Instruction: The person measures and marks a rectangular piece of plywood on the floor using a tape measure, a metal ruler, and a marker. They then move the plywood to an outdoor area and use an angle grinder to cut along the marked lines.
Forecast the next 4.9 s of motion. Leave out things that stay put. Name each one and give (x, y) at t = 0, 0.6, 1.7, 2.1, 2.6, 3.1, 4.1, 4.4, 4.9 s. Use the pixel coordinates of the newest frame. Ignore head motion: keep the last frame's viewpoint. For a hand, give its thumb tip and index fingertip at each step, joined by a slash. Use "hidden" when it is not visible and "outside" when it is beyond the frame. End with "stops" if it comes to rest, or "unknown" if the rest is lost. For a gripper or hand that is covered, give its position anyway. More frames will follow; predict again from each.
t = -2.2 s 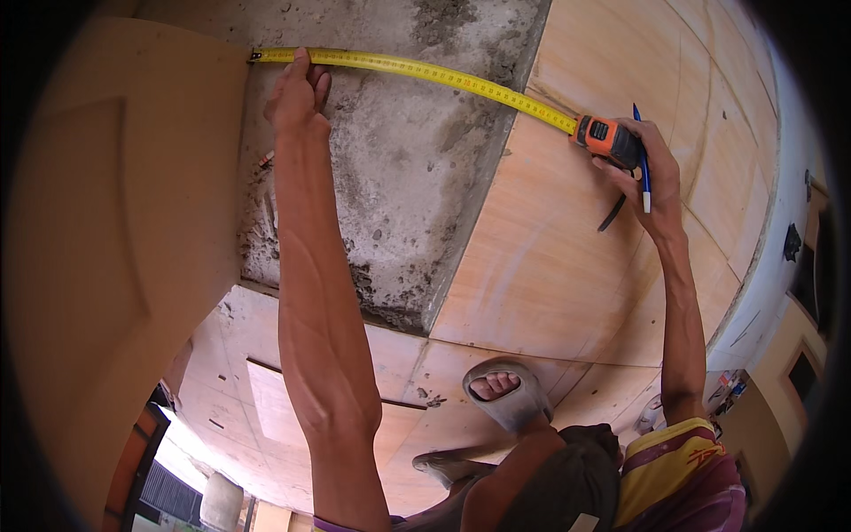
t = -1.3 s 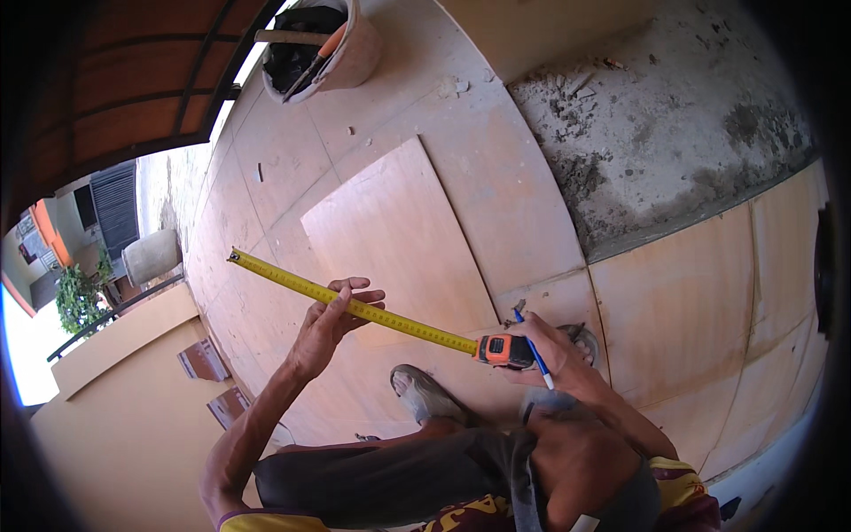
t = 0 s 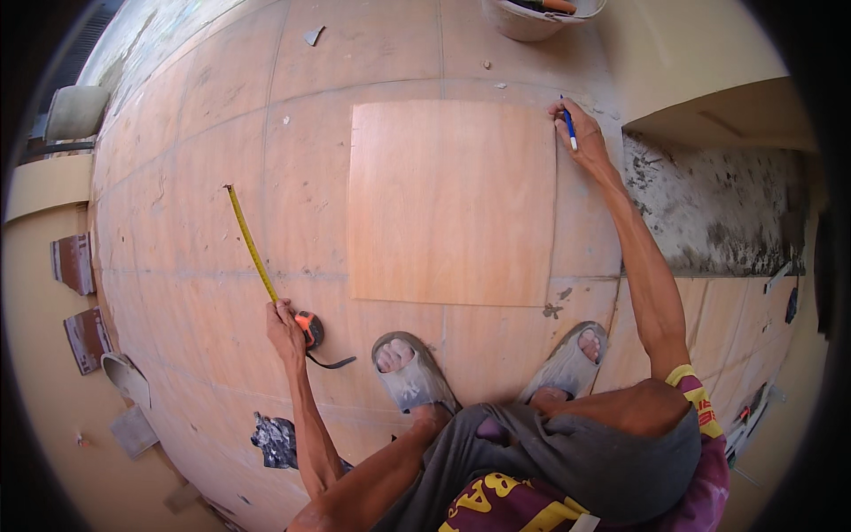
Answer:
orange and black tape measure: (307, 330) (316, 326) (485, 267) (523, 283) (539, 181) (597, 150) (540, 133) (527, 132) (530, 149)
blue marker pen: (569, 125) (576, 134) (508, 270) (562, 296) (698, 217) (711, 184) hidden hidden hidden
left hand: (279, 302)/(288, 306) (293, 287)/(307, 289) (455, 231)/(468, 231) (522, 228)/(531, 231) (590, 168)/(573, 177) (635, 140)/(622, 147) (607, 123)/(589, 136) (604, 125)/(587, 134) (614, 135)/(595, 146)
right hand: (559, 119)/(554, 110) (567, 128)/(563, 119) (463, 300)/(491, 241) (529, 306)/(536, 270) (696, 196)/(698, 187) (708, 158)/(706, 149) (704, 153)/(701, 149) (705, 152)/(703, 149) (708, 160)/(707, 156)

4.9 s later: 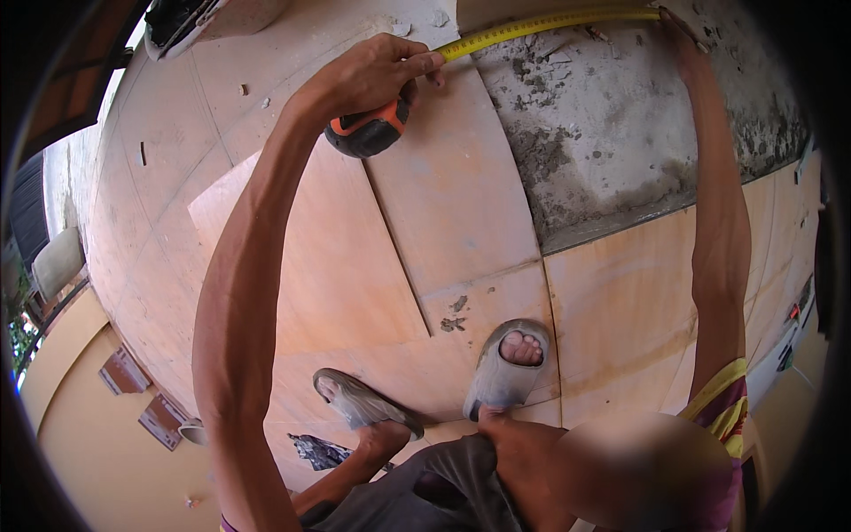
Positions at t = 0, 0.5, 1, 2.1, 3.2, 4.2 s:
orange and black tape measure: (367, 128) (309, 455) (240, 378) (321, 136) (368, 94) (503, 66)
blue marker pen: hidden (551, 271) (313, 255) (484, 80) (432, 88) (401, 135)
left hand: (439, 59)/(429, 86) (317, 399)/(335, 406) (190, 334)/(213, 325) (192, 219)/(200, 213) (199, 220)/(201, 217) (195, 226)/(198, 224)
right hand: (666, 15)/(663, 9) (528, 229)/(525, 201) (282, 290)/(281, 213) (478, 96)/(421, 60) (396, 84)/(387, 45) (358, 128)/(367, 127)

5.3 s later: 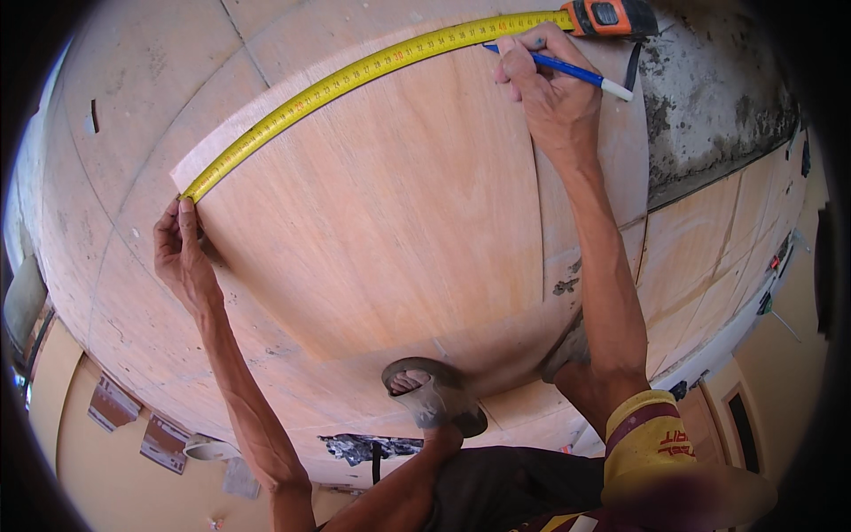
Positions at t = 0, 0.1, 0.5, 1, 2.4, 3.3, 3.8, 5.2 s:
orange and black tape measure: (608, 17) (608, 17) (608, 16) (605, 14) (303, 368) (268, 374) stops
blue marker pen: (561, 68) (562, 66) (562, 66) (558, 62) (312, 380) (255, 344) (551, 1) (607, 108)
rectangular wood-grain panel: (376, 197) (376, 197) (376, 197) (376, 197) (376, 197) (376, 197) (376, 197) (345, 189)
small white cap: hidden hidden hidden hidden hidden hidden (357, 371) (223, 287)
left hand: (184, 205)/(184, 201) (184, 204)/(184, 199) (186, 203)/(184, 200) (185, 199)/(184, 194) (156, 444)/(150, 431) outside (338, 379)/(351, 360) (208, 299)/(216, 280)
right hand: (500, 46)/(508, 62) (500, 45)/(509, 61) (500, 43)/(509, 59) (500, 41)/(506, 56) (302, 389)/(286, 364) (246, 350)/(225, 332) outside (582, 107)/(571, 90)

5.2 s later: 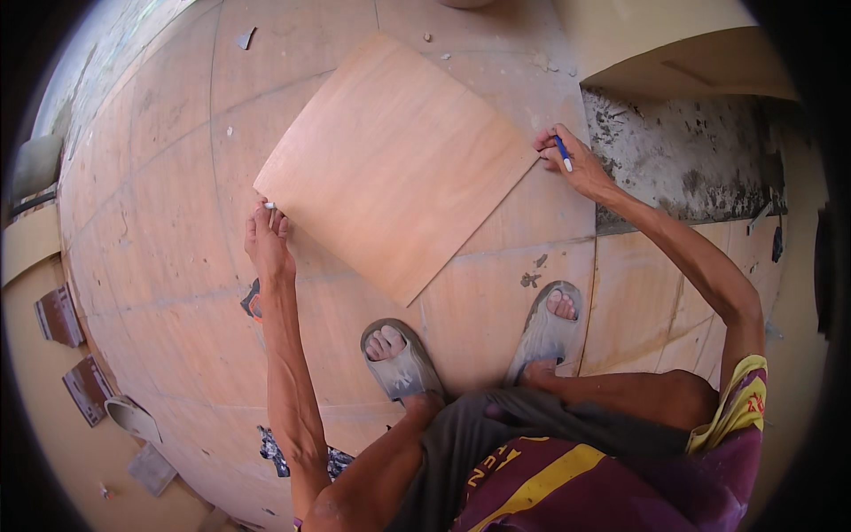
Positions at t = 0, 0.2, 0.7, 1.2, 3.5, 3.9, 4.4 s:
blue marker pen: (562, 152) (563, 170) (468, 252) (460, 273) (654, 399) hidden hidden
small white cap: (270, 205) (303, 201) (431, 231) hidden hidden hidden hidden
left hand: (256, 204)/(265, 199) (292, 201)/(301, 196) (413, 220)/(419, 218) (429, 247)/(429, 238) (356, 494)/(345, 479) outside unknown
right hand: (547, 149)/(543, 142) (538, 164)/(541, 156) (466, 282)/(515, 290) (461, 310)/(516, 311) (639, 386)/(635, 372) outside unknown

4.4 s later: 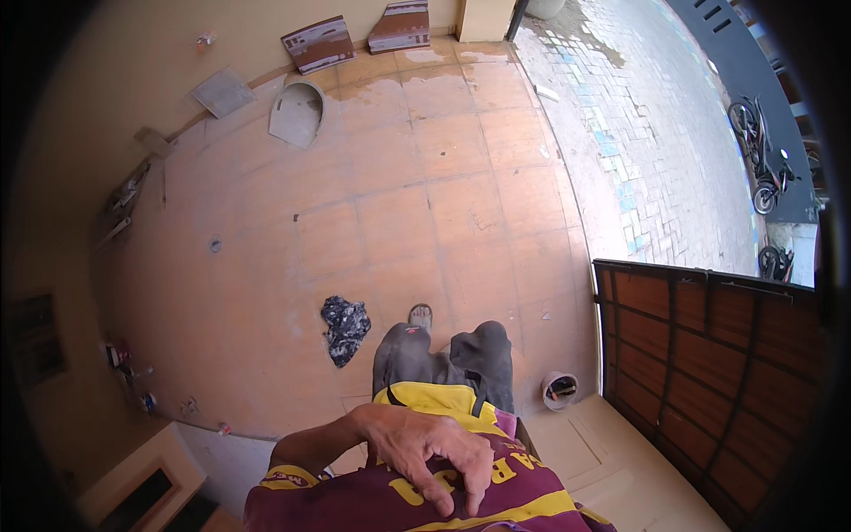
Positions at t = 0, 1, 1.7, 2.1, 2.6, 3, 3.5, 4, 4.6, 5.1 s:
blue marker pen: hidden hidden (649, 134) (663, 49) (631, 29) outside outside outside outside outside
left hand: (441, 507)/(470, 495) (697, 17)/(692, 24) outside outside outside outside outside outside outside outside
right hand: (509, 427)/(508, 430) (634, 124)/(632, 126) (646, 129)/(645, 129) (657, 41)/(655, 44) (624, 26)/(624, 28) outside outside outside outside outside

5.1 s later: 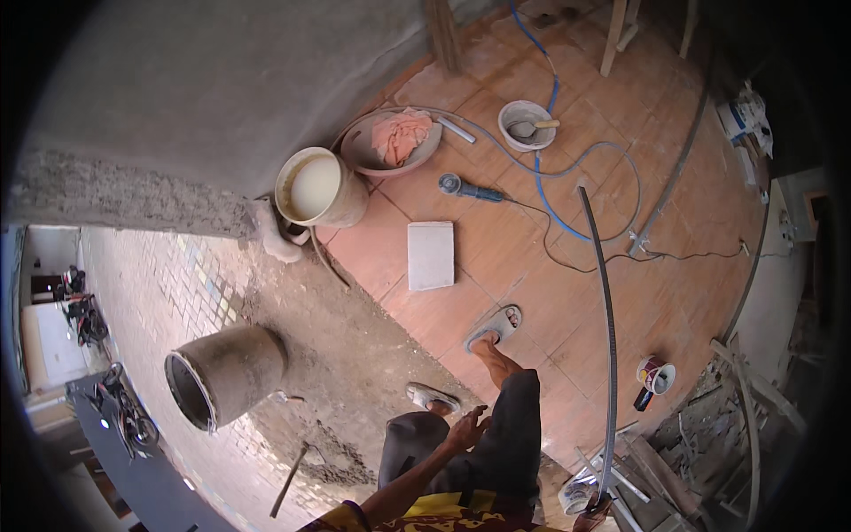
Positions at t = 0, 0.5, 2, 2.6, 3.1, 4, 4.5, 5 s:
blue marker pen: (567, 357) (501, 444) (100, 235) (130, 163) (145, 96) outside outside (198, 25)
long metal ruler: (612, 339) (322, 402) (71, 246) (100, 179) (142, 84) (127, 40) (149, 37) (172, 49)
left hand: (492, 420)/(485, 406) (321, 464)/(318, 461) (150, 334)/(154, 335) (118, 197)/(121, 188) (141, 89)/(150, 88) (127, 50)/(128, 52) (163, 45)/(161, 49) (185, 40)/(184, 44)
right hand: (595, 494)/(600, 496) (483, 441)/(493, 427) (98, 238)/(97, 229) (132, 166)/(133, 156) (149, 94)/(153, 85) outside (183, 2)/(187, 1) (197, 28)/(197, 29)

